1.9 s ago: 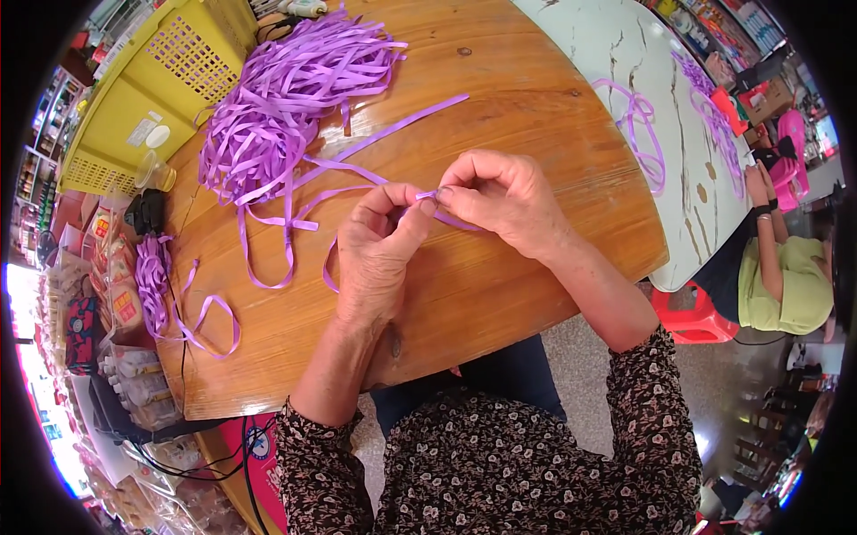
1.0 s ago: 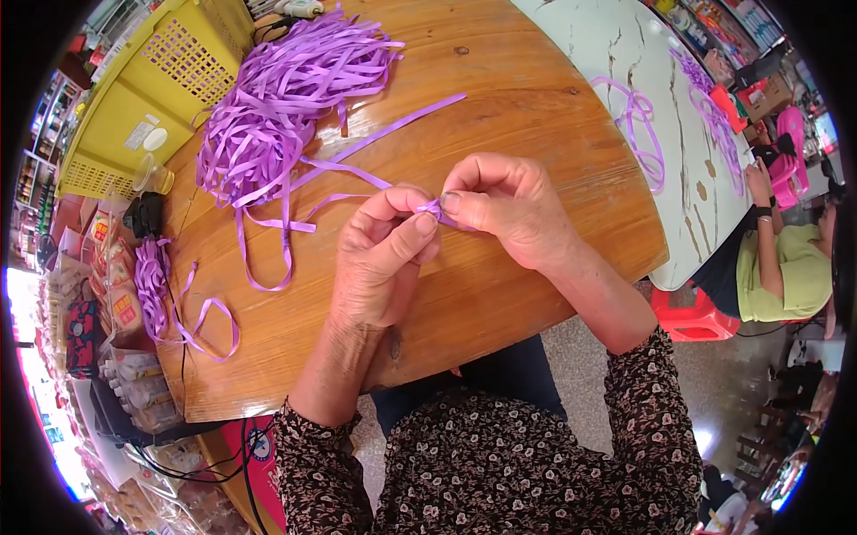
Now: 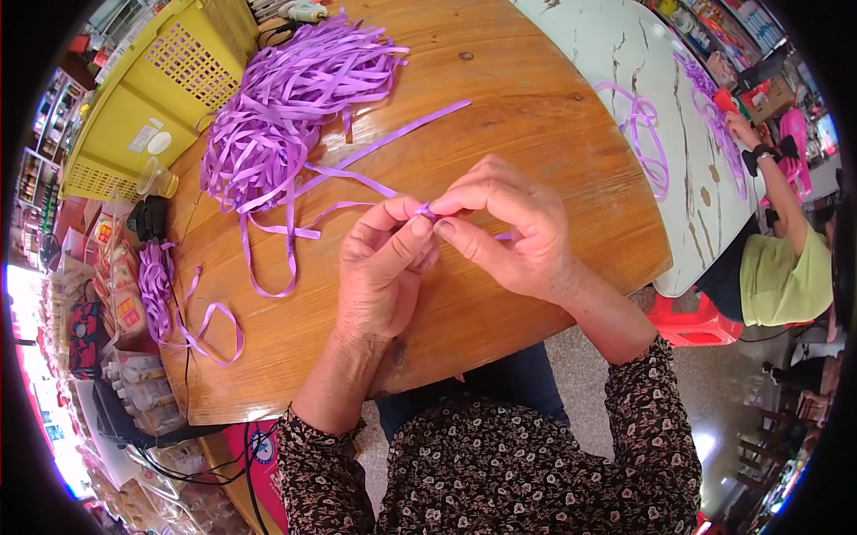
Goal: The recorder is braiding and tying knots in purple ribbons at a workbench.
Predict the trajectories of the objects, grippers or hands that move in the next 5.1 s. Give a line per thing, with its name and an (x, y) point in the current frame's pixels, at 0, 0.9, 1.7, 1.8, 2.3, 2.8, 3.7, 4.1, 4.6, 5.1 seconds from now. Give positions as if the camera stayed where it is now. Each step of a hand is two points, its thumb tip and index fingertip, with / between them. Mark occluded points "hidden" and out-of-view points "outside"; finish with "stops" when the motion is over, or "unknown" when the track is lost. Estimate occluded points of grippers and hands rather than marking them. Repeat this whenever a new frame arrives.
purple ribbon with clasp ends: (426, 213) (427, 215) (444, 214) (447, 214) (442, 219) (444, 214) (415, 204) (407, 212) (367, 216) (451, 210)
left hand: (419, 219)/(421, 209) (414, 215)/(424, 212) (433, 223)/(437, 211) (434, 225)/(435, 210) (429, 221)/(431, 214) (437, 223)/(440, 212) (397, 208)/(402, 207) (384, 218)/(399, 211) (240, 204)/(242, 189) (426, 219)/(429, 204)
right hand: (447, 220)/(446, 206) (462, 205)/(467, 190) (458, 215)/(463, 205) (459, 209)/(463, 200) (456, 213)/(455, 196) (458, 210)/(453, 188) (462, 208)/(454, 174) (412, 284)/(387, 223) (486, 189)/(470, 177) (468, 206)/(457, 189)

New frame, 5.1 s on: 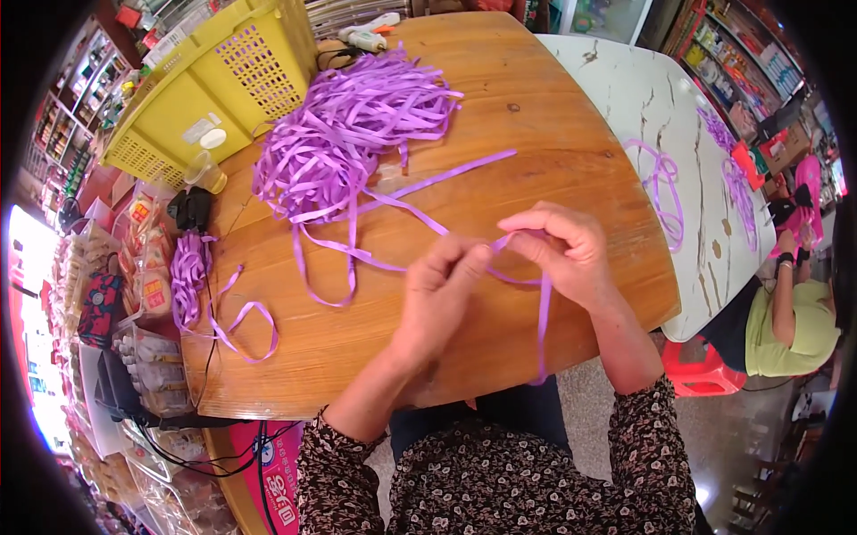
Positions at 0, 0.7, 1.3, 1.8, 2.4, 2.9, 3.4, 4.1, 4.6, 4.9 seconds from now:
purple ribbon with clasp ends: (498, 246) (488, 247) (462, 235) (478, 229) (495, 244) (493, 242) (495, 240) (485, 238) (490, 255) (491, 250)
left hand: (475, 251)/(478, 238) (476, 246)/(484, 241) (461, 245)/(470, 239) (452, 236)/(451, 219) (487, 253)/(497, 249) (483, 247)/(488, 246) (483, 243)/(486, 248) (480, 241)/(481, 243) (479, 245)/(478, 246) (474, 243)/(469, 235)
right hand: (513, 244)/(507, 229) (506, 239)/(500, 230) (487, 254)/(483, 238) (517, 229)/(511, 217) (505, 245)/(494, 230) (515, 239)/(503, 215) (518, 237)/(507, 223) (511, 247)/(494, 233) (510, 260)/(501, 252) (507, 263)/(492, 249)

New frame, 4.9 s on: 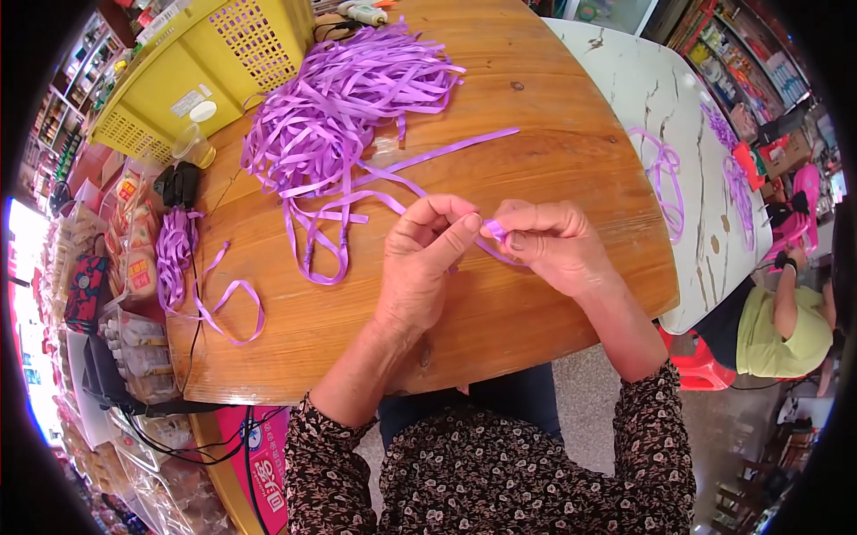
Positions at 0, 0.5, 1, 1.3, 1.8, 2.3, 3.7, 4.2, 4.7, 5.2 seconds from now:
purple ribbon with clasp ends: (493, 230) (490, 206) (482, 219) (483, 226) (461, 235) (484, 230) (513, 278) (494, 224) (498, 245) (495, 237)
left hand: (476, 222)/(471, 213) (486, 227)/(488, 212) (481, 229)/(482, 223) (478, 230)/(486, 223) (476, 239)/(476, 236) (483, 233)/(481, 229) (537, 283)/(537, 270) (482, 234)/(481, 220) (479, 244)/(488, 233) (483, 240)/(491, 233)
right hand: (510, 244)/(494, 229) (504, 226)/(493, 205) (492, 235)/(490, 205) (496, 241)/(486, 220) (503, 258)/(481, 230) (501, 233)/(504, 217) (510, 235)/(511, 233) (506, 235)/(507, 225) (511, 241)/(514, 241) (506, 238)/(508, 233)

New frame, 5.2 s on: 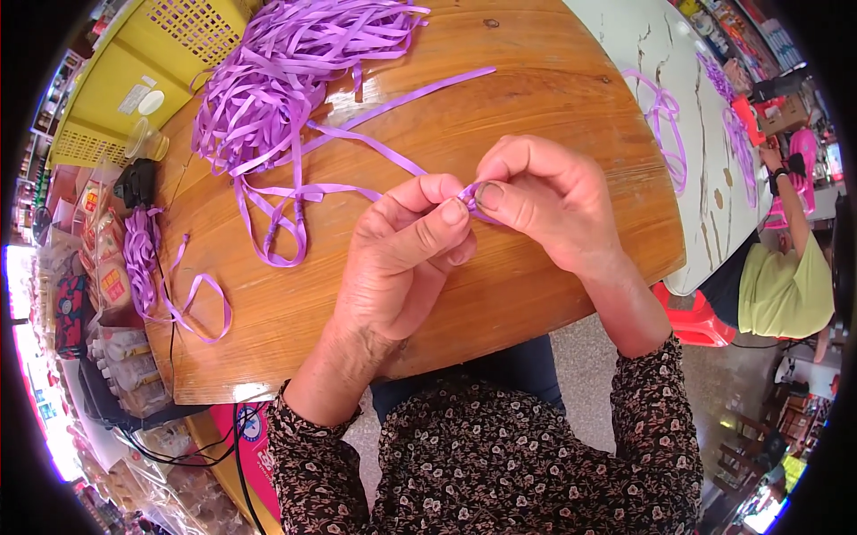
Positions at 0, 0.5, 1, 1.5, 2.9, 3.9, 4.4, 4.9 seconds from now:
purple ribbon with clasp ends: (470, 197) (460, 194) (462, 189) (483, 196) (473, 197) (480, 188) (447, 207) (461, 185)
left hand: (454, 202)/(464, 191) (445, 203)/(455, 193) (450, 200)/(459, 189) (460, 204)/(466, 189) (459, 203)/(459, 190) (455, 200)/(461, 189) (458, 199)/(459, 189) (445, 190)/(441, 188)
right hand: (483, 197)/(486, 190) (484, 200)/(485, 171) (487, 200)/(485, 188) (503, 191)/(508, 179) (498, 196)/(495, 185) (500, 179)/(501, 176) (476, 215)/(466, 173) (501, 184)/(497, 168)

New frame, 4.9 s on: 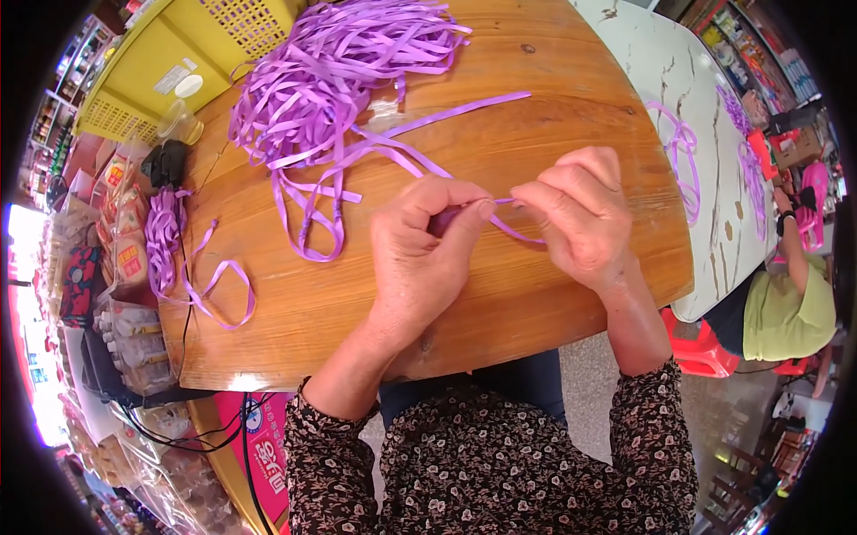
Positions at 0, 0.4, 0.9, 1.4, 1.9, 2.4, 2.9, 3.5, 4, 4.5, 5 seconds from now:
purple ribbon with clasp ends: (498, 202) (546, 148) (530, 134) (439, 221) (455, 216) (497, 144) (485, 141) (510, 252) (450, 274) (480, 238) (487, 263)
left hand: (484, 205)/(480, 203) (454, 186)/(446, 173) (405, 188)/(405, 179) (416, 186)/(457, 239) (441, 226)/(446, 220) (249, 210)/(249, 202) (162, 241)/(169, 227) (286, 201)/(295, 186) (408, 239)/(416, 218) (443, 245)/(456, 241) (452, 258)/(457, 265)
right hand: (534, 204)/(532, 189) (704, 128)/(697, 121) (712, 99)/(718, 88) (454, 230)/(435, 194) (484, 213)/(482, 206) (683, 149)/(680, 143) (703, 152)/(698, 144) (724, 150)/(727, 129) (491, 221)/(482, 178) (459, 253)/(449, 211) (471, 255)/(475, 242)

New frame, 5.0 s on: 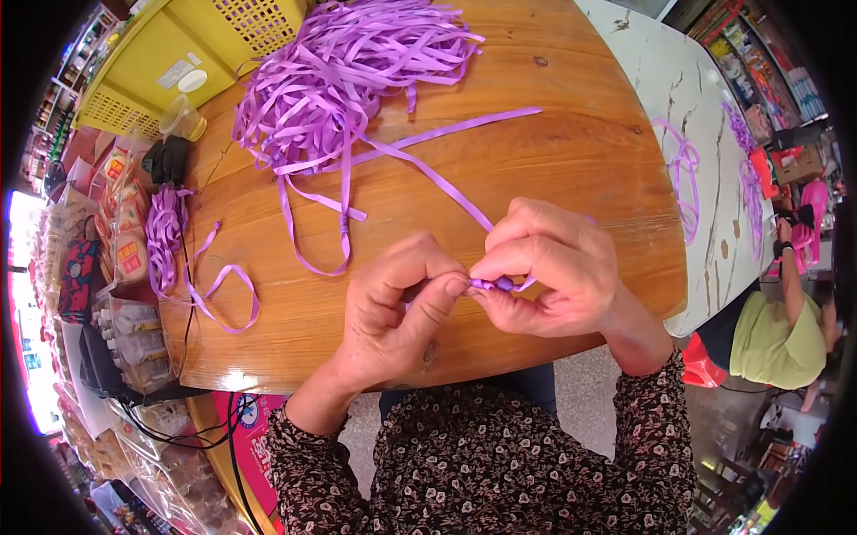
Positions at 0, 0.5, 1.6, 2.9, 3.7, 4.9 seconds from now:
purple ribbon with clasp ends: (493, 284) (463, 316) (454, 311) (457, 315) (457, 315) (465, 283)
left hand: (459, 277)/(464, 283) (442, 258)/(449, 244) (441, 259)/(440, 241) (456, 272)/(451, 253) (452, 270)/(446, 253) (452, 274)/(449, 266)
right hand: (477, 275)/(484, 266) (464, 258)/(457, 241) (480, 267)/(477, 244) (477, 254)/(478, 242) unknown

